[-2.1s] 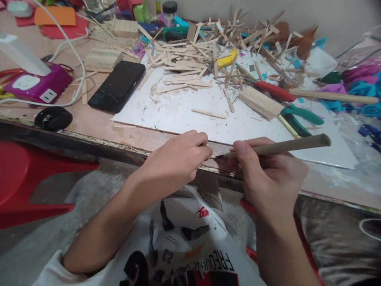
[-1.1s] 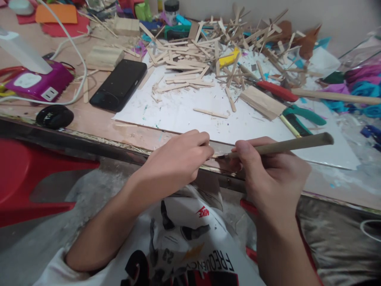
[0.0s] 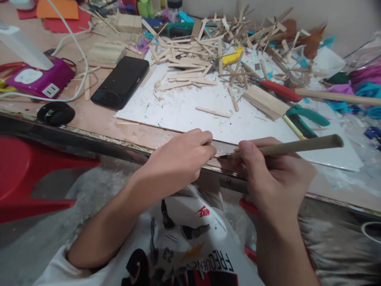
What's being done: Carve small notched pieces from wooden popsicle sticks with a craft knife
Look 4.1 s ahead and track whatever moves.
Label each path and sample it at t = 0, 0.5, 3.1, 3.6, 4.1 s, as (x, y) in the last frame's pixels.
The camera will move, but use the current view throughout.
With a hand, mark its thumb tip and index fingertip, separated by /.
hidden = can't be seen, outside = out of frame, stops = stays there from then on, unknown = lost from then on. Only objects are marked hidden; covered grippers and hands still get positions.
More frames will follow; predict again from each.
craft knife with long wooden handle: (282, 148) (283, 150) hidden (284, 155) hidden
wooden popsicle stick: hidden hidden (213, 167) (213, 167) (221, 167)

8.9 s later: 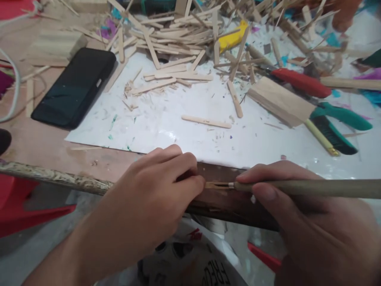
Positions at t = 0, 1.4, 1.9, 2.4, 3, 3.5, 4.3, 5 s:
craft knife with long wooden handle: (301, 188) hidden hidden (287, 196) (291, 182) (289, 182) (281, 202) (298, 194)
left hand: (193, 180)/(196, 192) (188, 180)/(197, 192) (200, 184)/(196, 197) (194, 187)/(192, 204) (190, 190)/(195, 205) (190, 186)/(193, 203) (185, 182)/(189, 214) (191, 187)/(191, 207)

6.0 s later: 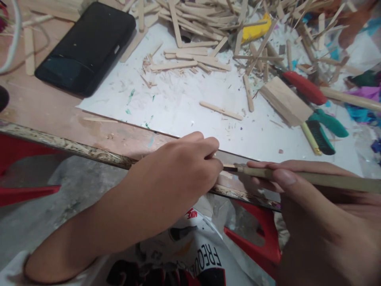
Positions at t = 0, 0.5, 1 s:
craft knife with long wooden handle: (303, 175) (296, 169) (299, 173)
left hand: (199, 168)/(207, 184) (206, 169)/(208, 182) (208, 168)/(208, 181)

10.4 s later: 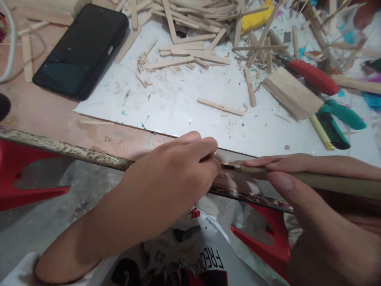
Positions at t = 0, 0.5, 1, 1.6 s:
craft knife with long wooden handle: hidden (321, 232) (284, 231) (314, 218)

